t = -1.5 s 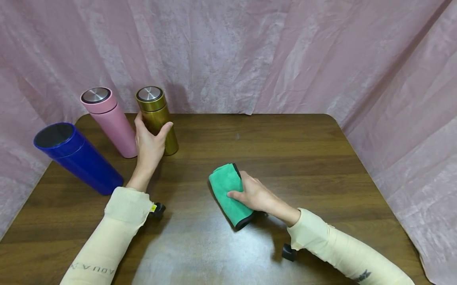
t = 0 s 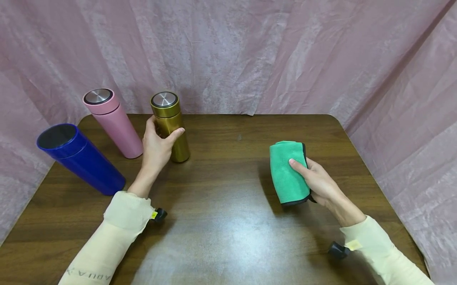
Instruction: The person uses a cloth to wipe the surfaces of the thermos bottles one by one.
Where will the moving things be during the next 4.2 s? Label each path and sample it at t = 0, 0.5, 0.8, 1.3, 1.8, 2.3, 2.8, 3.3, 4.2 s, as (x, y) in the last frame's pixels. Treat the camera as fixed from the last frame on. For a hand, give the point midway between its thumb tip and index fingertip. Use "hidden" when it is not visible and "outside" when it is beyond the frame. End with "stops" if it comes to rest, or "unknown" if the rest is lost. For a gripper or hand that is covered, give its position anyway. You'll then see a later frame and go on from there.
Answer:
gold thermos bottle: (172, 129) (189, 136) (204, 141) (226, 151) (238, 156) stops
green cloth with black trim: (289, 173) (301, 171) (304, 171) (307, 170) (309, 166) (306, 144) (282, 124) (266, 127) (274, 141)
left hand: (171, 122) (188, 129) (202, 136) (225, 147) (238, 152) stops
right hand: (286, 159) (297, 157) (301, 158) (304, 158) (305, 153) (304, 135) (287, 120) (271, 123) (280, 140)

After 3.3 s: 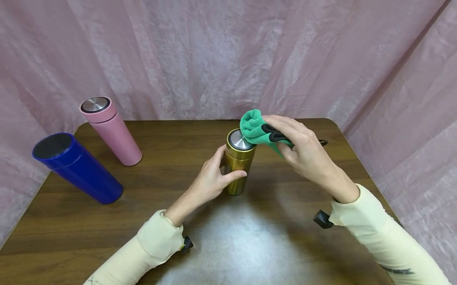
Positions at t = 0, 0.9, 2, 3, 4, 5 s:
green cloth with black trim: (263, 132) (271, 147) (258, 151) (244, 124) (269, 137) (266, 155)
right hand: (267, 129) (277, 145) (261, 143) (250, 119) (271, 131) (272, 151)

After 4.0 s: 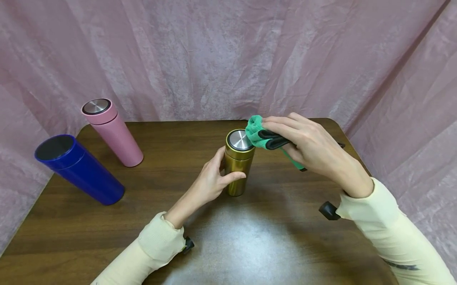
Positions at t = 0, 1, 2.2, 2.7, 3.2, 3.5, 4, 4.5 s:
green cloth with black trim: (268, 137) (265, 155) (239, 144) (243, 127) (260, 130) (265, 136) (267, 146) (251, 147)
right hand: (270, 131) (271, 151) (241, 136) (249, 120) (260, 127) (267, 132) (271, 140) (258, 138)

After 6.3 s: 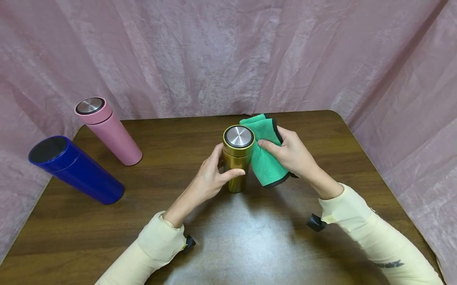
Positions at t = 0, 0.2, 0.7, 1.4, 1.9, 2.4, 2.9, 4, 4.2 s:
green cloth with black trim: (266, 151) (265, 157) (260, 175) (254, 188) (259, 179) (259, 177) (255, 179) (251, 195) (258, 194)
right hand: (255, 138) (254, 145) (252, 162) (255, 175) (261, 166) (261, 165) (256, 171) (253, 183) (256, 184)

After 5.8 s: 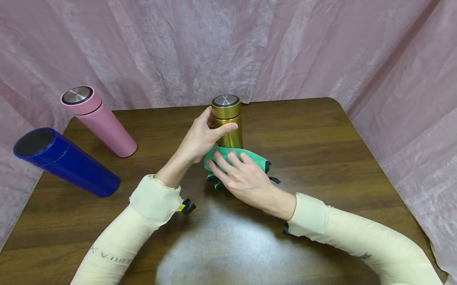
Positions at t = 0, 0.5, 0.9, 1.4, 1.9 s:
green cloth with black trim: (236, 165) (236, 175) (238, 183) (241, 186) (253, 181)
left hand: (230, 118) (228, 114) (224, 111) (220, 113) (212, 114)
right hand: (214, 165) (220, 175) (228, 183) (237, 184) (255, 176)

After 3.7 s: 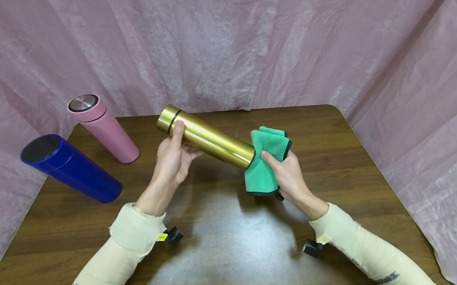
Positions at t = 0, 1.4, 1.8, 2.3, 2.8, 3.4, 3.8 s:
gold thermos bottle: (206, 138) (204, 136) (203, 137) (205, 137) (209, 137) (208, 132) (211, 129)
green cloth with black trim: (266, 161) (252, 183) (257, 176) (266, 160) (263, 164) (257, 175) (259, 178)
right hand: (261, 148) (250, 170) (255, 160) (262, 146) (258, 152) (252, 164) (254, 166)

